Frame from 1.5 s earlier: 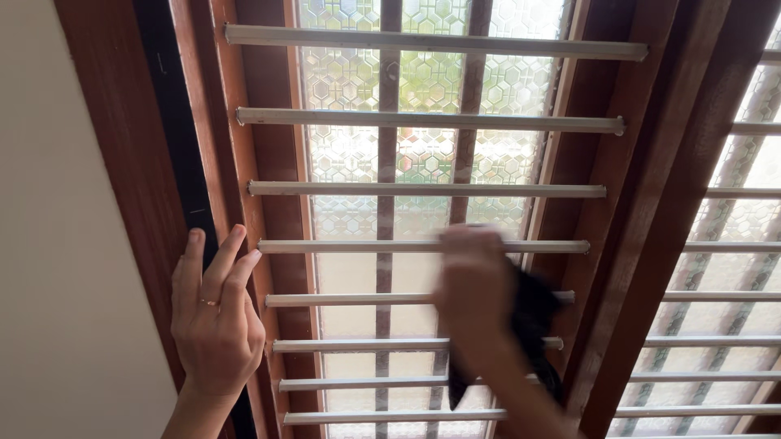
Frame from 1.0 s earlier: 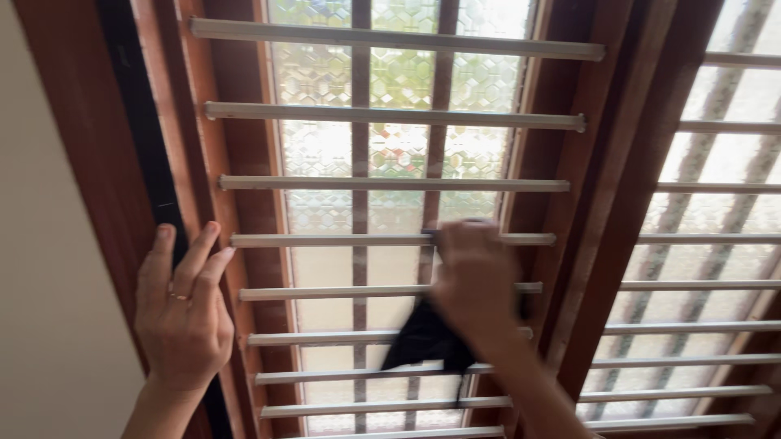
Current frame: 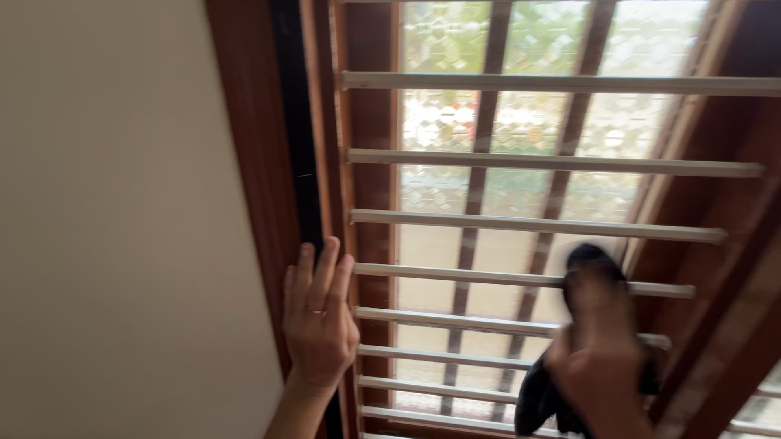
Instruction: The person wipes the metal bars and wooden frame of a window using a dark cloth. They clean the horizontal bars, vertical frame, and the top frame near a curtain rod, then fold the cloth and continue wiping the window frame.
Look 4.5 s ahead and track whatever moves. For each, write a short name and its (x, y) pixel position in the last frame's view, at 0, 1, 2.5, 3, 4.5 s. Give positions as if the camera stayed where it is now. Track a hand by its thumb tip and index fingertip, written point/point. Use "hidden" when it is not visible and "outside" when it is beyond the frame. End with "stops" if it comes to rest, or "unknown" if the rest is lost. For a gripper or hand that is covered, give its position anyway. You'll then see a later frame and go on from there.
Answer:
dark plaid cloth: (583, 317) (427, 311) (602, 383) outside outside
left hand: (332, 287)/(345, 256) (346, 279)/(348, 256) (329, 286)/(340, 269) outside/(460, 420) (461, 412)/(466, 398)
right hand: (574, 319)/(600, 260) (363, 307)/(361, 261) (601, 303)/(605, 268) outside/(543, 419) outside/(526, 425)

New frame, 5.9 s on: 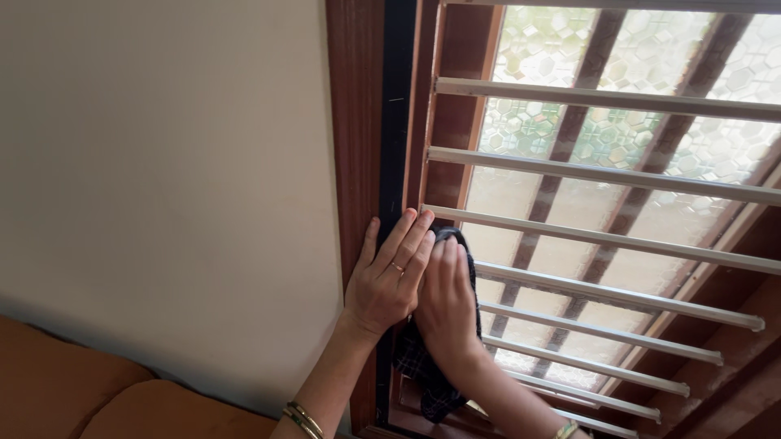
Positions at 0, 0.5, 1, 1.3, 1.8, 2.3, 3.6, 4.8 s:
dark plaid cloth: (427, 354) (602, 375) (561, 328) (579, 379) (655, 417) (616, 408) (421, 392) outside
left hand: (422, 253)/(431, 226) (423, 250)/(431, 240) (418, 250)/(431, 246) (429, 252)/(428, 246) (410, 257)/(418, 260) (429, 258)/(428, 258) stops
right hand: (424, 272)/(432, 236) (639, 304)/(655, 288) (493, 293)/(495, 262) (633, 307)/(629, 278) (658, 309)/(668, 307) (647, 330)/(668, 301) (413, 286)/(423, 267) (620, 348)/(649, 335)

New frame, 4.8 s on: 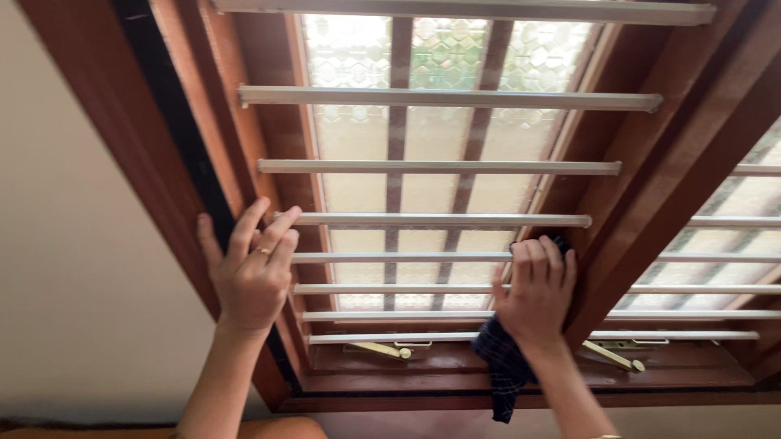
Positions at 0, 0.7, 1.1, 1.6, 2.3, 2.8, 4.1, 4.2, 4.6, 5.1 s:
dark plaid cloth: (503, 351) (499, 346) (384, 301) (384, 334) (357, 331) (364, 380) (339, 365) (359, 362) (486, 375) (400, 366)
left hand: (274, 216)/(292, 222) (274, 221)/(293, 232) (283, 219)/(293, 229) (307, 229)/(301, 241) (303, 233)/(298, 246) (304, 238)/(297, 251) (307, 235)/(296, 254) (304, 230)/(295, 252) (309, 231)/(299, 254) (308, 230)/(298, 248)
right hand: (495, 264)/(515, 247) (481, 241)/(499, 256) (303, 277)/(316, 244) (371, 300)/(346, 262) (374, 290)/(383, 270) (324, 293)/(300, 259) (302, 276)/(314, 261) (342, 287)/(349, 268) (488, 290)/(502, 268) (424, 295)/(406, 269)

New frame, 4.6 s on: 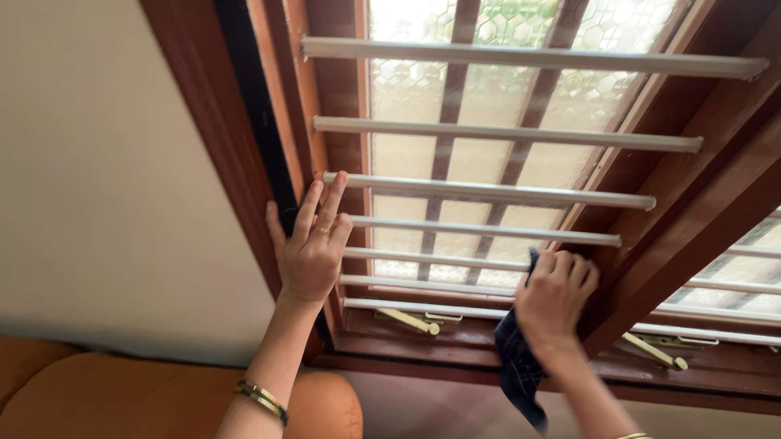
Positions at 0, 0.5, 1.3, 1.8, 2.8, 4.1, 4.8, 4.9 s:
dark plaid cloth: (517, 354) (432, 336) (523, 347) (379, 301) (391, 348) (493, 349) (504, 356) (502, 354)
left hand: (354, 194)/(342, 217) (352, 193)/(341, 211) (332, 202)/(336, 218) (351, 201)/(344, 214) (354, 205)/(350, 215) (350, 199)/(345, 211) (348, 213)/(349, 204) (353, 211)/(349, 210)
right hand: (527, 270)/(544, 249) (461, 269)/(445, 241) (537, 272)/(532, 264) (354, 310)/(346, 268) (342, 284)/(357, 265) (524, 295)/(509, 273) (536, 299)/(531, 278) (524, 305)/(521, 288)

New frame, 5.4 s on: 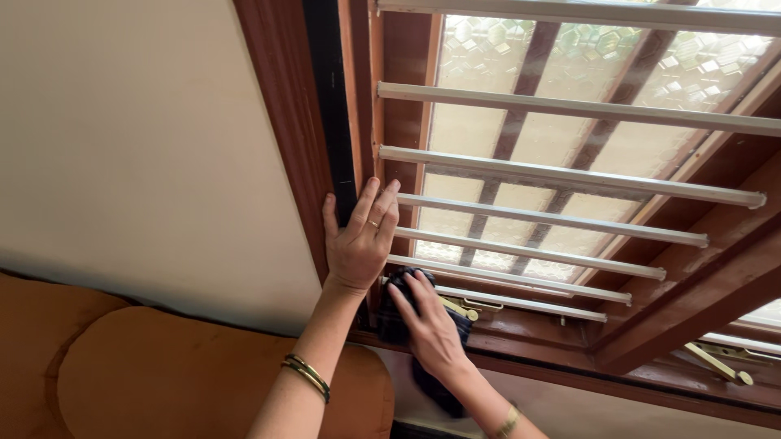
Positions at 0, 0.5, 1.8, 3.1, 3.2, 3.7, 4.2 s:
dark plaid cloth: (409, 320) (422, 354) (536, 361) (400, 334) (414, 345) (530, 393) (555, 367)
left hand: (403, 192)/(402, 183) (405, 192)/(404, 185) (398, 189)/(395, 189) (405, 187)/(403, 180) (408, 185)/(405, 181) (459, 287)/(470, 272) (443, 351)/(465, 311)
right hand: (418, 315)/(391, 274) (388, 284)/(380, 249) (585, 341)/(577, 296) (411, 330)/(384, 303) (435, 332)/(415, 310) (490, 362)/(482, 339) (572, 386)/(570, 344)

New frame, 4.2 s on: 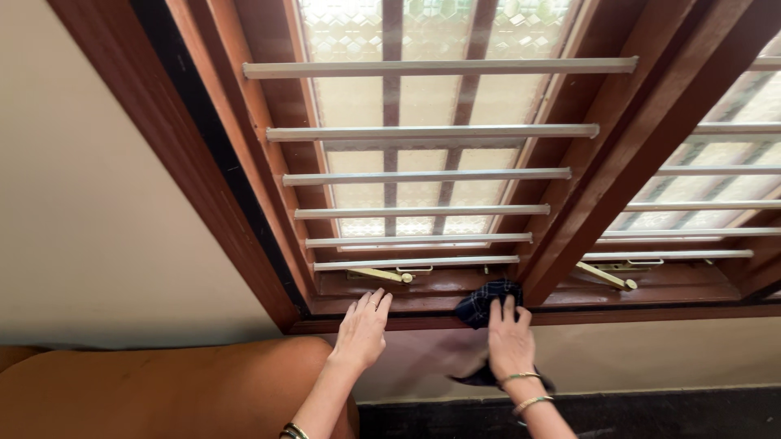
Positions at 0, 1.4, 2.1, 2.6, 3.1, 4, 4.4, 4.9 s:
dark plaid cloth: (486, 311) (421, 344) (456, 341) (411, 187) hidden hidden hidden hidden
left hand: (381, 317)/(396, 277) (365, 325)/(392, 309) (471, 408)/(458, 353) (445, 160)/(417, 98) unknown
right hand: (502, 324)/(496, 288) (456, 342)/(421, 325) (485, 335)/(475, 305) (401, 142)/(389, 97) unknown

